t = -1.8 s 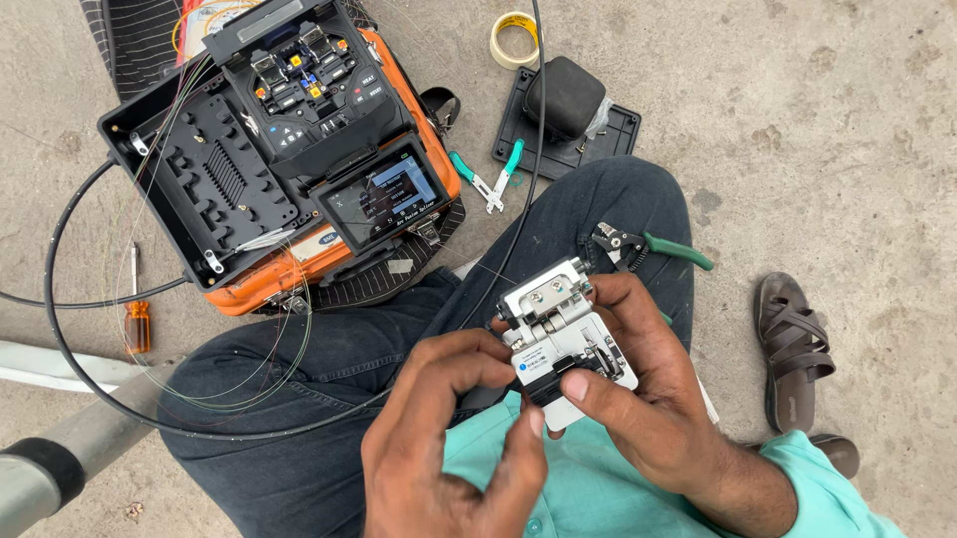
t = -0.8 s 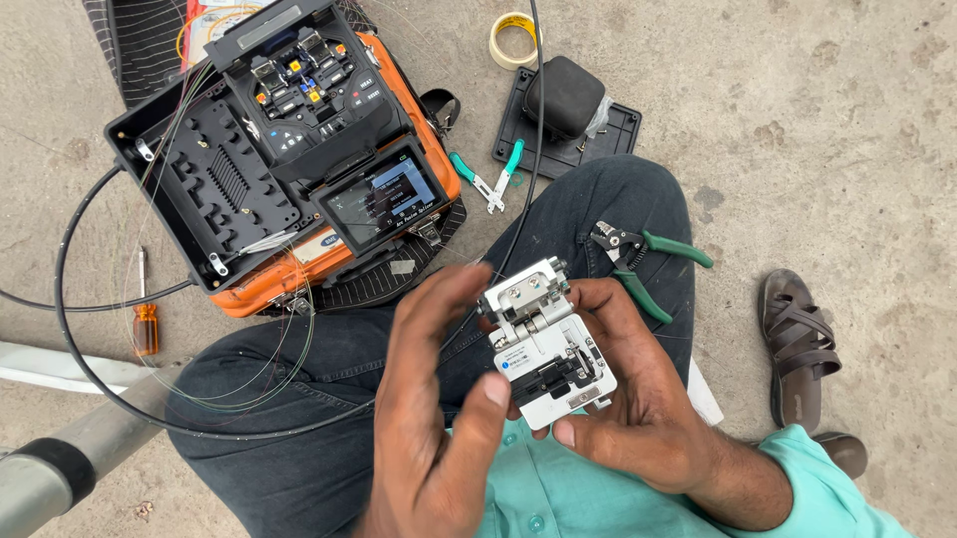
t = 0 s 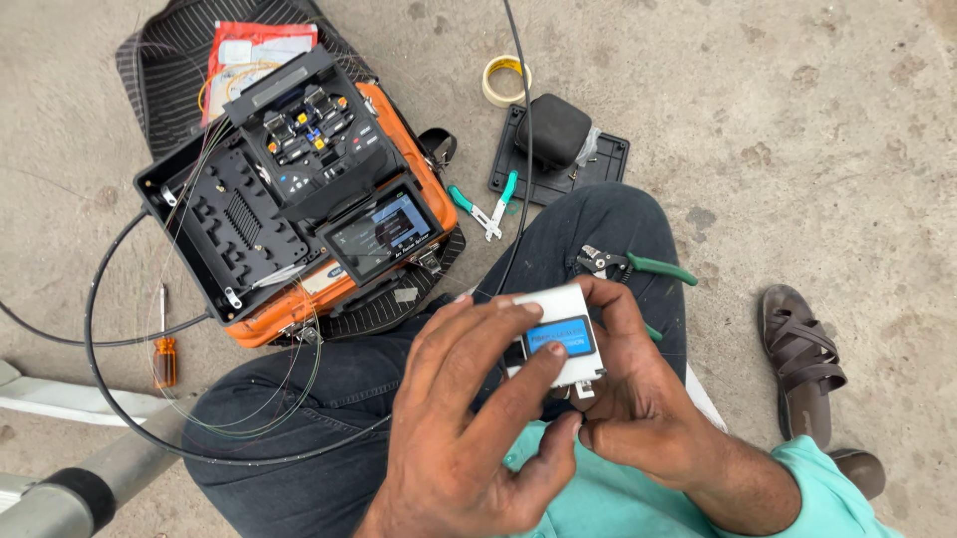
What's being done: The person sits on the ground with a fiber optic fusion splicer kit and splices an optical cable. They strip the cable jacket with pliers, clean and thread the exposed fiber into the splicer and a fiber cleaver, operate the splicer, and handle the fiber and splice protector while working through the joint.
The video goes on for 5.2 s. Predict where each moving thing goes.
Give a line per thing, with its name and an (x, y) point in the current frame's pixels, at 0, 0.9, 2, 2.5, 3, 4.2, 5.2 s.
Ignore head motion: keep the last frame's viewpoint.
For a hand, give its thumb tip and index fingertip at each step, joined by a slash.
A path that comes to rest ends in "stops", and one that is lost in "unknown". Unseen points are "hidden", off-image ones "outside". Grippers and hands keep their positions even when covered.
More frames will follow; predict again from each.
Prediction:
silver fiber cleaver: (556, 341) (589, 316) (702, 380) (724, 369) (781, 253) (712, 206) (712, 206)
thin optical fiber strand: hidden (534, 354) hidden hidden hidden (298, 192) (293, 185)
left hand: (564, 421)/(554, 352) (535, 354)/(512, 299) (391, 360)/(395, 349) unknown
right hand: (590, 429)/(566, 278) (589, 396)/(600, 248) (732, 443)/(693, 338) (741, 420)/(740, 348) (713, 299)/(777, 236) (471, 72)/(443, 14) (292, 86)/(293, 101)

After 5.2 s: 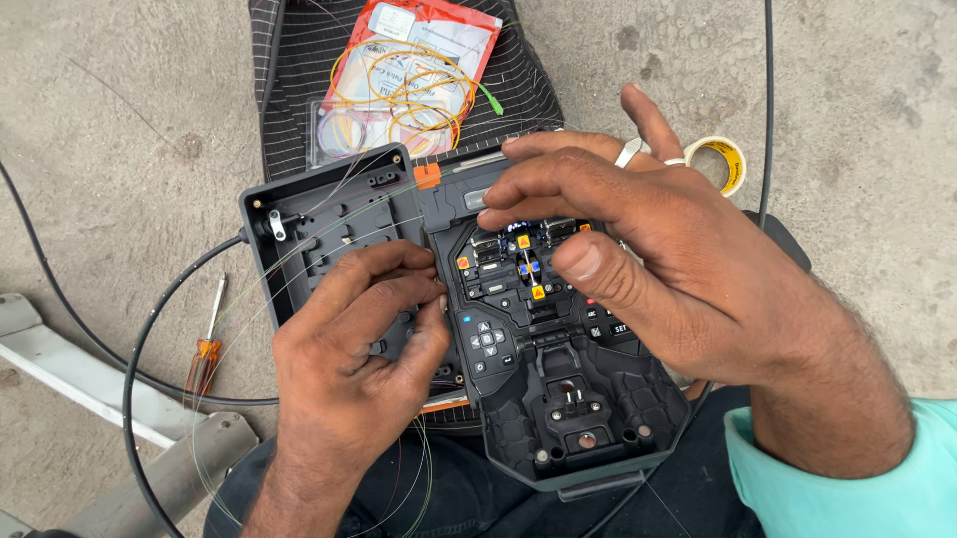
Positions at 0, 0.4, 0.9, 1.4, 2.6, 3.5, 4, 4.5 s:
clear splice protector sleeve: hidden hidden hidden hidden hidden (407, 360) (399, 351) (460, 439)
left hand: (437, 307)/(434, 283) (440, 302)/(438, 281) (371, 328)/(345, 232) (167, 495)/(134, 457) outside (381, 351)/(398, 332) (372, 358)/(388, 343) (438, 444)/(452, 427)
right hand: (569, 258)/(510, 208) (642, 278)/(538, 209) (783, 262)/(628, 173) outside outside/(499, 535) outside outside outside

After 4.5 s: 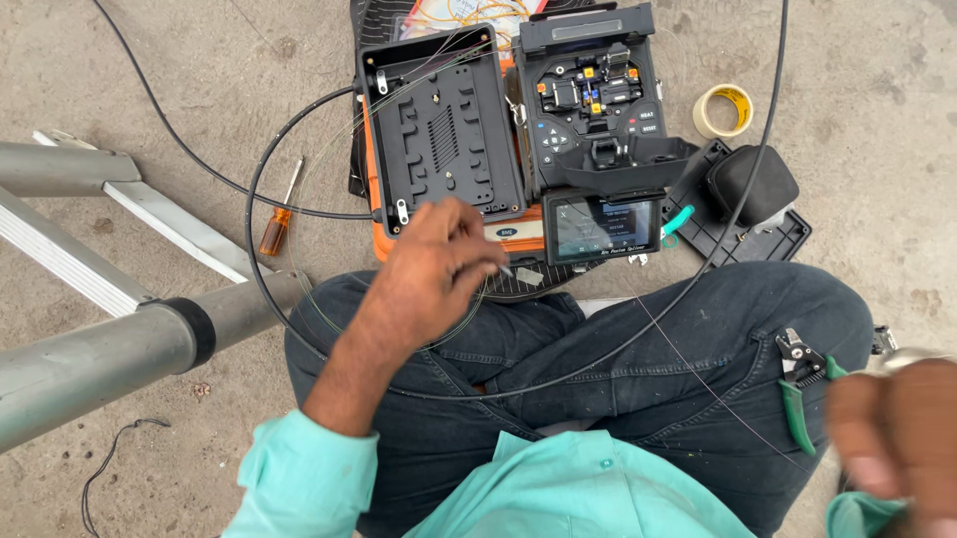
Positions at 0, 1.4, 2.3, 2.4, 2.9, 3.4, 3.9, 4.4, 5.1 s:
thin optical fiber strand: hidden hidden hidden hidden hidden hidden hidden (481, 6) outside
left hand: (486, 270)/(500, 256) (511, 273)/(498, 245) (490, 382)/(499, 369) (440, 402)/(455, 387) (541, 140)/(503, 128) (473, 153)/(456, 110) (370, 50)/(368, 39) (478, 0)/(460, 20) outside
right hand: outside/(947, 487) (701, 535)/(589, 414) (712, 403)/(710, 348) (737, 394)/(737, 347) (748, 369)/(752, 327) (802, 344)/(809, 310) (779, 295)/(790, 256) (771, 71)/(772, 11) outside

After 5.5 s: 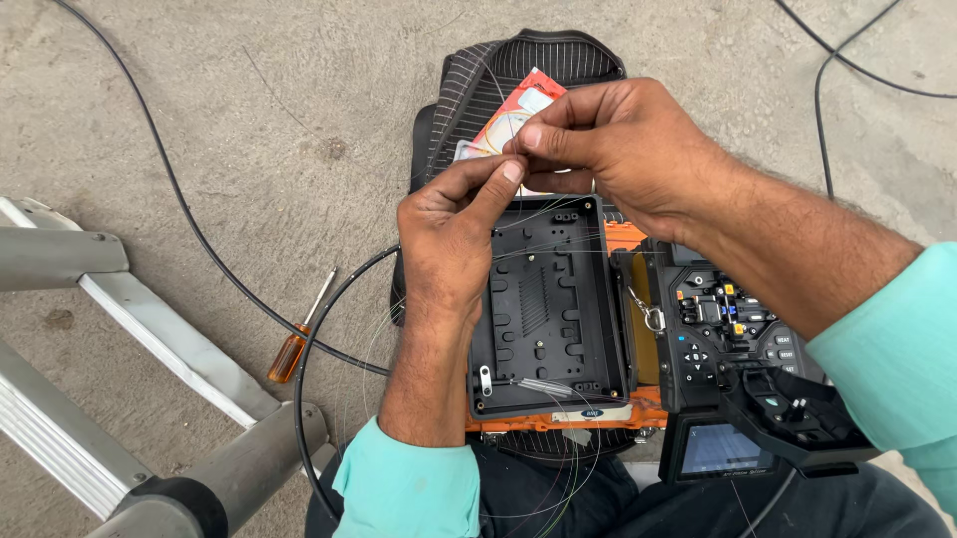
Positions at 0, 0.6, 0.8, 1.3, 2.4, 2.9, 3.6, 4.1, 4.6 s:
thin optical fiber strand: (517, 155) (521, 164) (522, 162) (455, 144) hidden outside outside outside outside
left hand: (514, 172)/(518, 161) (516, 176)/(520, 166) (514, 177)/(518, 167) (414, 158)/(421, 158) outside (954, 370)/(933, 360) (809, 496)/(898, 390) outside outside
right hand: (536, 133)/(526, 145) (535, 142)/(526, 148) (540, 142)/(529, 149) outside outside outside outside outside outside/(817, 524)

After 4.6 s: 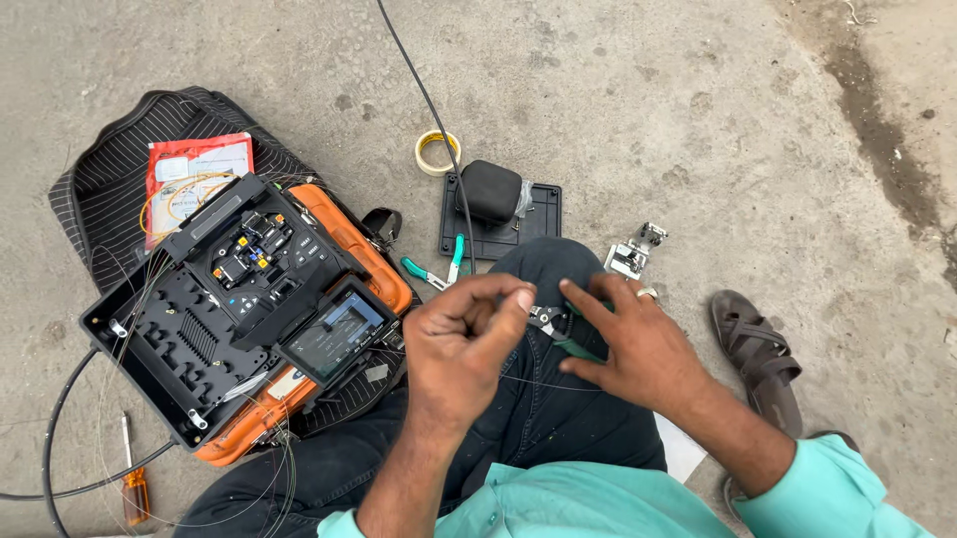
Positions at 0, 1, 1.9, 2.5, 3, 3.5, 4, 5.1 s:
dark green-handled fiber stripper: (561, 330) (748, 264) (609, 311) (607, 307) (607, 309) (611, 316) (642, 276) hidden
thin optical fiber strand: (532, 296) (604, 271) (572, 314) (567, 316) (567, 315) (577, 313) (578, 342) hidden
left hand: (520, 298)/(523, 291) (577, 325)/(559, 270) (570, 318)/(554, 326) (565, 320)/(550, 332) (563, 317)/(549, 329) (574, 323)/(564, 336) (564, 344)/(553, 355) (561, 300)/(555, 302)
right hand: (578, 371)/(568, 293) (627, 275)/(684, 240) (568, 331)/(551, 322) (565, 326)/(554, 324) (569, 328)/(556, 324) (573, 324)/(565, 330) (592, 289)/(585, 293) (546, 312)/(548, 274)

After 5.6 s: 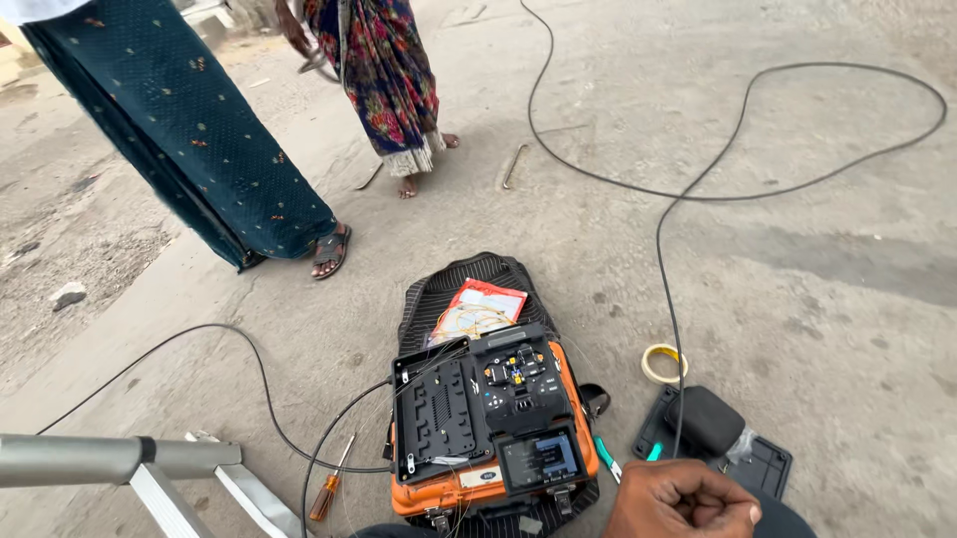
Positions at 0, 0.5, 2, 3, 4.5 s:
silver fiber cleaver: outside outside (808, 534) stops
left hand: (746, 510)/(740, 506) (672, 453)/(662, 465) outside outside/(741, 490) outside

